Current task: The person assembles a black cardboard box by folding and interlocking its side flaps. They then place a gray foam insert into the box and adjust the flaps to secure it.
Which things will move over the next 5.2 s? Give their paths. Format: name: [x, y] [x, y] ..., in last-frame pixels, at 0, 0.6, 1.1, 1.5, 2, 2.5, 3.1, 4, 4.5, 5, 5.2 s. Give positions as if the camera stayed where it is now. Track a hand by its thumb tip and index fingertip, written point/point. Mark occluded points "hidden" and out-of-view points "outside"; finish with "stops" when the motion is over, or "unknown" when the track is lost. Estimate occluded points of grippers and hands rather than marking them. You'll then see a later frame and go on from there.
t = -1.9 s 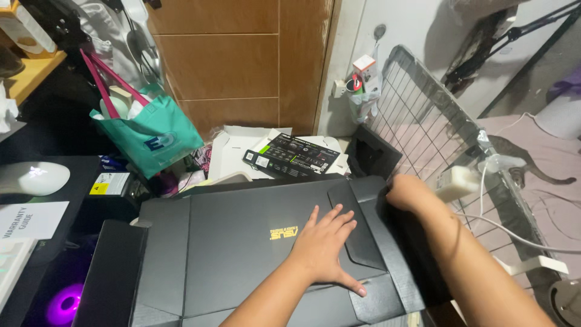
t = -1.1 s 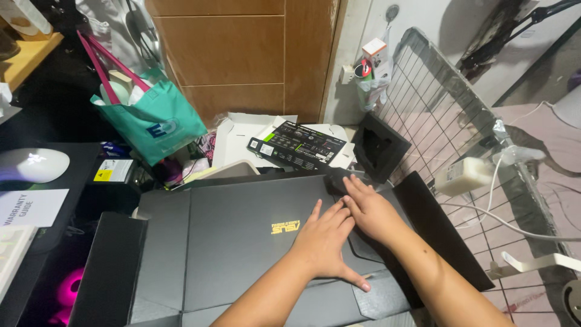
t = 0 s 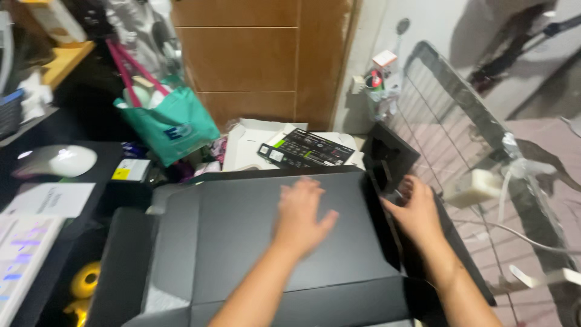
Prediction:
black ASUS cardboard box: [286, 238] [278, 155] [237, 199] [233, 205] [231, 205] [231, 209] [262, 177] [280, 207] [261, 223] [271, 202] [276, 206]
left hand: [335, 215]/[321, 190] [136, 131]/[122, 126] [154, 203]/[149, 200] [161, 226]/[155, 219] [177, 225]/[165, 218] [173, 222]/[166, 225] [169, 195]/[173, 194] [132, 220]/[105, 192] [197, 206]/[136, 213] [192, 194]/[158, 192] [191, 203]/[180, 189]
right hand: [384, 200]/[406, 178] [399, 134]/[412, 137] [299, 169]/[306, 161] [279, 171]/[281, 166] [275, 177]/[288, 178] [285, 191]/[291, 188] [333, 155]/[337, 155] [384, 173]/[396, 168] [349, 202]/[363, 176] [345, 188]/[342, 183] [350, 190]/[347, 187]

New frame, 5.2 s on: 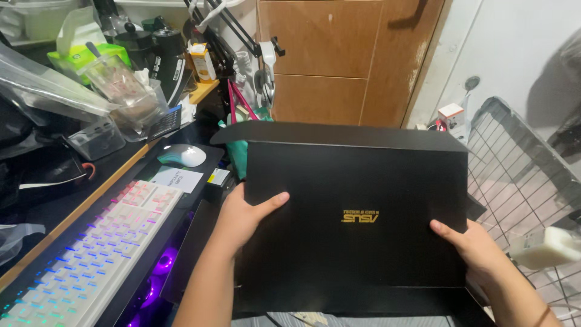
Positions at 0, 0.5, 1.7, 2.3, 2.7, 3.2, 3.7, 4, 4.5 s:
black ASUS cardboard box: [354, 221] [353, 224] [349, 229] [349, 236] [348, 240] [350, 243] [341, 197] [350, 201] [348, 199]
left hand: [286, 196]/[274, 185] [282, 201]/[282, 204] [263, 177]/[262, 214] [267, 179]/[257, 214] [269, 182]/[261, 213] [267, 177]/[257, 209] [252, 144]/[248, 176] [259, 145]/[250, 163] [259, 152]/[255, 165]
right hand: [434, 222]/[428, 220] [428, 228]/[422, 233] [435, 190]/[437, 227] [407, 166]/[433, 172] [380, 182]/[412, 186] [393, 175]/[424, 178] [501, 169]/[494, 160] [508, 129]/[494, 154] [462, 127]/[458, 148]

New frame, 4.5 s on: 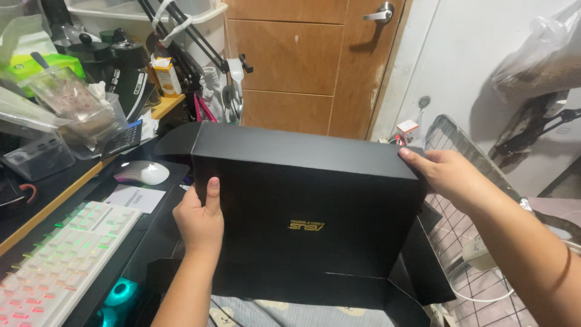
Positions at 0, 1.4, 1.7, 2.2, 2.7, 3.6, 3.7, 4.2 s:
black ASUS cardboard box: [307, 221] [318, 229] [316, 230] [318, 250] [311, 274] [312, 269] [310, 261] [318, 247]
left hand: [217, 178]/[214, 191] [227, 167]/[224, 199] [228, 168]/[225, 201] [236, 210]/[226, 242] [240, 235]/[231, 253] [270, 214]/[234, 201] [268, 192]/[230, 185] [238, 170]/[217, 164]
right hand: [403, 151]/[403, 169] [412, 188]/[411, 203] [410, 181]/[401, 204] [397, 192]/[401, 223] [373, 220]/[386, 243] [347, 221]/[377, 211] [353, 213]/[386, 204] [403, 180]/[422, 174]

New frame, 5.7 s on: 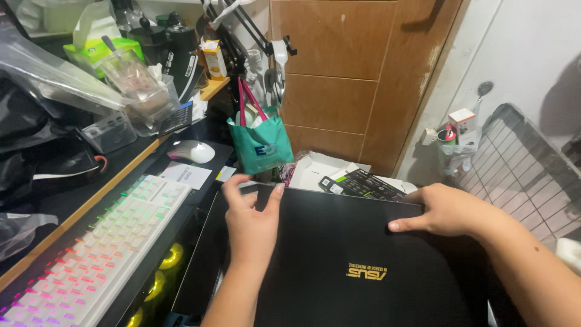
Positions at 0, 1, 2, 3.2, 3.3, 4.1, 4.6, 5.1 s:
black ASUS cardboard box: [359, 262] [360, 255] [354, 279] [356, 273] [355, 253] [356, 276] [369, 169] [354, 274]
left hand: [278, 188]/[247, 180] [270, 173]/[260, 177] [272, 199]/[258, 205] [284, 175]/[264, 189] [275, 157]/[248, 163] [272, 204]/[264, 212] [220, 140]/[235, 130] [263, 240]/[265, 240]
right hand: [388, 230]/[397, 210] [442, 197]/[473, 190] [421, 228]/[462, 218] [434, 217]/[461, 209] [441, 200]/[466, 197] [498, 242]/[510, 254] [478, 203]/[489, 188] [448, 297]/[437, 274]

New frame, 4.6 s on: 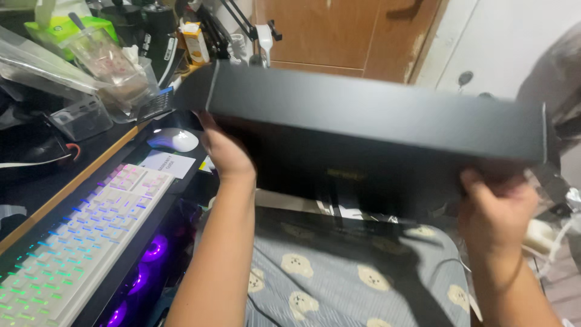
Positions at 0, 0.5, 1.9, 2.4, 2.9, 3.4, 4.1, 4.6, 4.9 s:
black ASUS cardboard box: [359, 145] [343, 251] [339, 253] [344, 257] [343, 254] [346, 248] [345, 240] [345, 234] [347, 229]
gray foam insert: hidden [338, 229] [339, 240] [346, 248] [343, 249] [346, 237] [345, 229] [345, 220] [346, 215]
left hand: [201, 117]/[217, 108] [251, 221]/[253, 221] [283, 261]/[290, 243] [276, 321]/[276, 261] [274, 303]/[277, 266] [274, 277]/[280, 256] [283, 272]/[273, 263] [284, 253]/[274, 242] [287, 238]/[268, 218]
right hand: [466, 176]/[477, 161] [434, 270]/[424, 248] [404, 256]/[420, 249] [437, 288]/[445, 268] outside/[431, 282] [444, 298]/[466, 297] [430, 293]/[428, 277] [418, 270]/[431, 244] [419, 262]/[432, 254]

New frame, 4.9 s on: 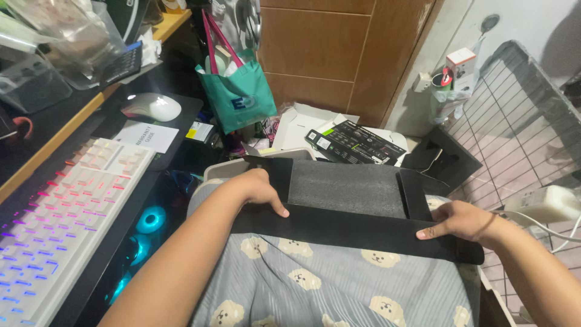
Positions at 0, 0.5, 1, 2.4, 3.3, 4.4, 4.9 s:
black ASUS cardboard box: [345, 203] [350, 174] [347, 175] [368, 185] [347, 146] [349, 152] [359, 159]
gray foam insert: [345, 189] [349, 169] [347, 167] hidden hidden hidden hidden
left hand: [281, 215]/[261, 193] [277, 208]/[259, 184] [281, 210]/[263, 188] [278, 200]/[278, 171] [274, 139]/[258, 95] [251, 138]/[244, 129] [327, 140]/[325, 135]
right hand: [419, 236]/[432, 227] [415, 230]/[427, 223] [415, 223]/[421, 222] [440, 182]/[444, 199] [437, 138]/[435, 135] [432, 124]/[432, 111] [433, 131]/[435, 118]

